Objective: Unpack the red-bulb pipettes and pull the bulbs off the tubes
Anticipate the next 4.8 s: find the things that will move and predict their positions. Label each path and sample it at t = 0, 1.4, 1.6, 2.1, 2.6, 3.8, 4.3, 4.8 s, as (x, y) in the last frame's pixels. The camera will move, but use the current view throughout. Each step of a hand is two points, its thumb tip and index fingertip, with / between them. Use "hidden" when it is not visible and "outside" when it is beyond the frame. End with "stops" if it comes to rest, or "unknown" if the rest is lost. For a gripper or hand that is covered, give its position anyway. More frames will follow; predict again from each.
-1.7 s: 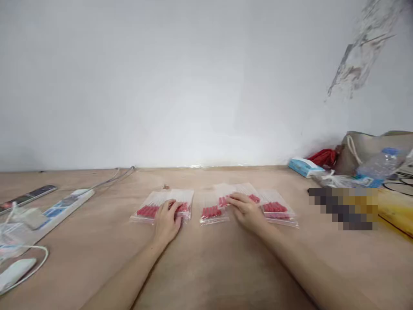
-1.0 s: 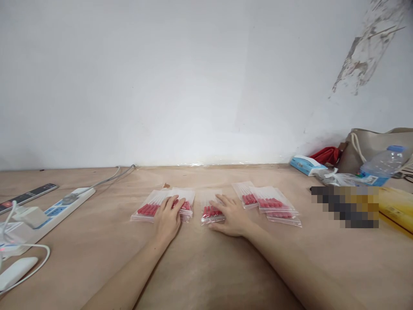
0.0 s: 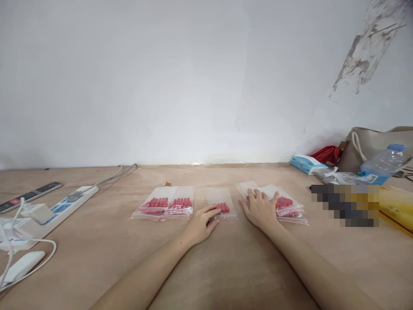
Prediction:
clear zip bag: (221, 202) (213, 204) (213, 203) (213, 203) (214, 203) (217, 206) (216, 217) (210, 218)
left hand: (218, 221)/(223, 210) (210, 217)/(213, 215) (213, 217)/(217, 218) (213, 216)/(216, 218) (212, 216)/(213, 219) (209, 219)/(213, 204) (213, 226)/(218, 212) (207, 226)/(210, 217)
right hand: (242, 200)/(247, 194) (221, 214)/(220, 219) (220, 213)/(221, 220) (217, 214)/(217, 220) (220, 217)/(220, 222) (237, 207)/(230, 210) (227, 219)/(226, 215) (222, 226)/(217, 215)

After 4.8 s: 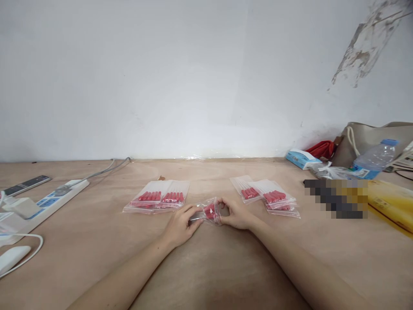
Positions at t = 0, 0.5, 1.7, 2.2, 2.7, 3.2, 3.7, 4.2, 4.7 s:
clear zip bag: (205, 211) (206, 214) (208, 213) (208, 213) (209, 217) (209, 218) (210, 219) (212, 216) (214, 216)
bunch of red-bulb pipettes: hidden (214, 212) hidden (228, 193) stops
bunch of red-bulb pipettes: hidden hidden hidden hidden hidden (210, 219) (214, 219) (221, 211) (250, 179)
right hand: (216, 220)/(212, 208) (216, 221)/(215, 213) (237, 196)/(229, 194) (229, 202)/(225, 196) (217, 226)/(218, 215) (218, 229)/(219, 217) (222, 231)/(222, 221) (223, 217)/(222, 212) (253, 180)/(252, 179)

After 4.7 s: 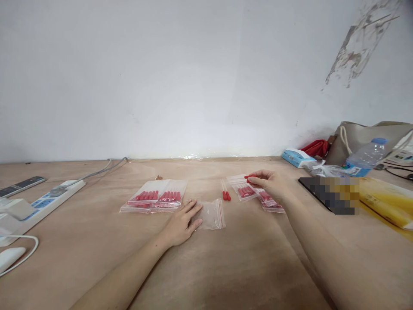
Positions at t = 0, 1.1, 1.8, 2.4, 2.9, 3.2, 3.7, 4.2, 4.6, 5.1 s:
clear zip bag: (210, 214) (208, 216) (206, 217) (195, 204) (155, 190) (152, 191) stops
clear zip bag: (172, 193) (172, 193) (172, 193) (172, 193) (172, 193) (174, 193) (203, 196) (203, 200) (199, 203) (198, 203)
bunch of red-bulb pipettes: (245, 177) (230, 190) stops
left hand: (200, 221)/(203, 205) (200, 220)/(203, 205) (200, 217)/(205, 209) (186, 200)/(189, 200) (155, 186)/(155, 183) (162, 204)/(175, 198) (198, 207)/(201, 210) (204, 213)/(203, 218) (206, 213)/(210, 216) (206, 214)/(208, 218)
right hand: (248, 179)/(248, 178) (231, 195)/(230, 187) (217, 220)/(211, 217) (220, 210)/(214, 209) (218, 214)/(212, 215) (218, 214)/(213, 215) (218, 212)/(213, 210) (213, 212)/(210, 214) (213, 212)/(209, 216) (211, 214)/(209, 219)

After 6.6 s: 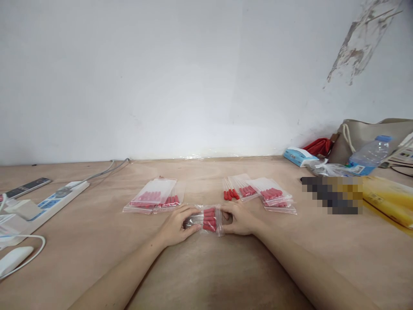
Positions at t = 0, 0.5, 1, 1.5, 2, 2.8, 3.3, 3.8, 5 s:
bunch of red-bulb pipettes: hidden hidden (205, 219) (213, 215) (216, 213) (231, 191) (224, 192) (217, 193) (217, 192)
left hand: (200, 225)/(203, 213) (197, 224)/(197, 213) (197, 225)/(197, 214) (196, 225)/(197, 214) (194, 225)/(194, 215) (193, 224)/(193, 214) (193, 226)/(193, 215) (192, 226)/(193, 215) (196, 235)/(198, 213)
right hand: (219, 230)/(218, 218) (211, 231)/(211, 219) (213, 230)/(212, 219) (218, 226)/(216, 213) (219, 214)/(219, 208) (238, 186)/(237, 181) (220, 192)/(211, 188) (223, 198)/(215, 199) (211, 229)/(212, 220)

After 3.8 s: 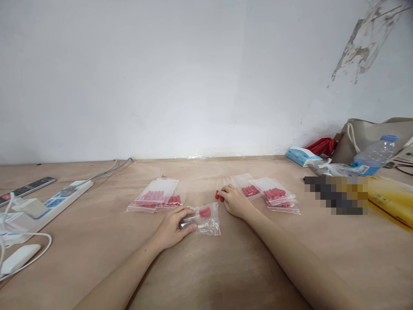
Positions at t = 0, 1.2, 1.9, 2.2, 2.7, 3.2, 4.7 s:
clear zip bag: (203, 219) (204, 222) (207, 222) (205, 225) (201, 224) (190, 206) (161, 189)
zip bag of red-bulb pipettes: (176, 196) (176, 196) (176, 196) (176, 196) (176, 196) hidden (194, 201)
bunch of red-bulb pipettes: hidden (207, 221) (227, 219) (239, 199) (236, 190) hidden (239, 190)
left hand: (196, 225)/(196, 215) (199, 235)/(201, 212) (199, 234)/(201, 216) (199, 226)/(199, 221) (192, 217)/(190, 212) (180, 201)/(177, 203) (200, 212)/(205, 214)
right hand: (226, 198)/(218, 198) (214, 228)/(215, 219) (234, 225)/(231, 214) (244, 194)/(244, 192) (237, 189)/(230, 186) (228, 201)/(227, 192) (221, 213)/(218, 211)

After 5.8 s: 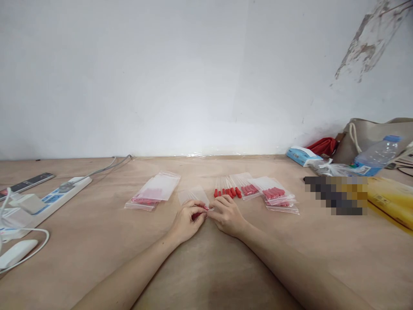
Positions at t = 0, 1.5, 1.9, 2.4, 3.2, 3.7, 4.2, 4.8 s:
zip bag of red-bulb pipettes: (194, 201) (202, 218) (200, 220) (200, 218) (198, 217) stops
bunch of red-bulb pipettes: hidden hidden hidden (206, 216) (227, 175) (212, 188) stops
left hand: (204, 213)/(209, 214) (197, 226)/(201, 211) (197, 226)/(200, 215) (196, 224)/(198, 215) (192, 223)/(194, 213) (191, 224)/(193, 214) (192, 224)/(194, 213) (192, 230)/(196, 208)
right hand: (211, 212)/(208, 215) (215, 235)/(212, 209) (210, 228)/(213, 217) (211, 222)/(209, 217) (232, 177)/(233, 173) (209, 197)/(208, 197) (214, 200)/(213, 199) (207, 236)/(201, 215)

